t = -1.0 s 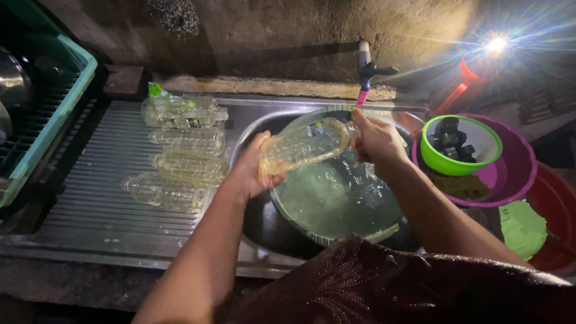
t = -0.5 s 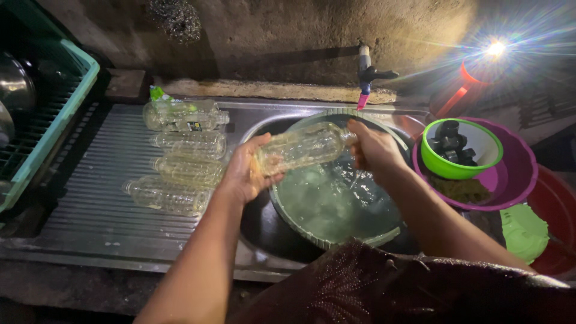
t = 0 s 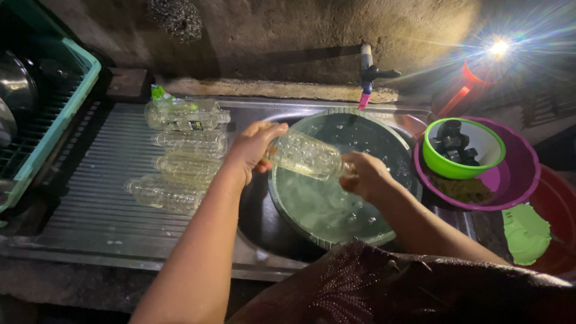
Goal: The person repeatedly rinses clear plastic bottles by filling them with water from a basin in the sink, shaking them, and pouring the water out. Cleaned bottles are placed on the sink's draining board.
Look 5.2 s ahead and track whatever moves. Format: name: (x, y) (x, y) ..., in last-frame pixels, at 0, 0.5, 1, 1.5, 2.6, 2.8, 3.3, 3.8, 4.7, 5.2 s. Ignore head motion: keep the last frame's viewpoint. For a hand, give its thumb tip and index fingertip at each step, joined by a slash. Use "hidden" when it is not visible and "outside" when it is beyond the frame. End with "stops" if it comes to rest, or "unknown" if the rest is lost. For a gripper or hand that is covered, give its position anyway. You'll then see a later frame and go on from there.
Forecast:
clear plastic bottle with small black label: (305, 155) (296, 155) (294, 136) (291, 140) (302, 124) (310, 122) (315, 124) (324, 134) (489, 208) outside
left hand: (285, 127)/(274, 127) (252, 144)/(280, 153) (276, 112)/(257, 99) (245, 133)/(275, 160) (313, 113)/(292, 73) (327, 116)/(292, 62) (337, 122)/(302, 62) (348, 136)/(314, 71) (466, 176)/(448, 169) outside
right hand: (350, 157)/(346, 160) (336, 118)/(338, 128) (339, 140)/(335, 156) (335, 106)/(336, 113) (332, 151)/(321, 153) (327, 155)/(319, 157) (326, 161)/(317, 161) (329, 164)/(320, 163) (565, 235)/(547, 236) outside

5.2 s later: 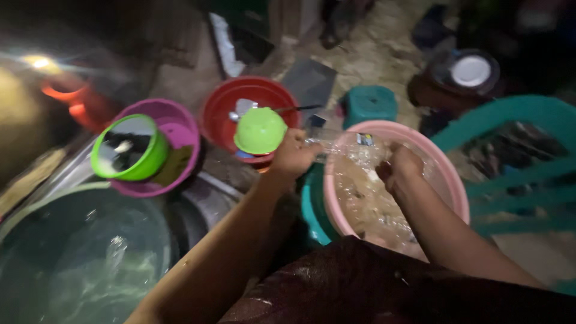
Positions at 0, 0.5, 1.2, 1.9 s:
clear plastic bottle with small black label: (346, 146) (380, 175) hidden hidden
left hand: (323, 144)/(310, 135) (363, 181)/(347, 160) (304, 155)/(289, 141) (35, 299)/(8, 311)
right hand: (394, 145)/(390, 144) (425, 188)/(425, 189) (334, 149)/(336, 141) (72, 264)/(78, 254)

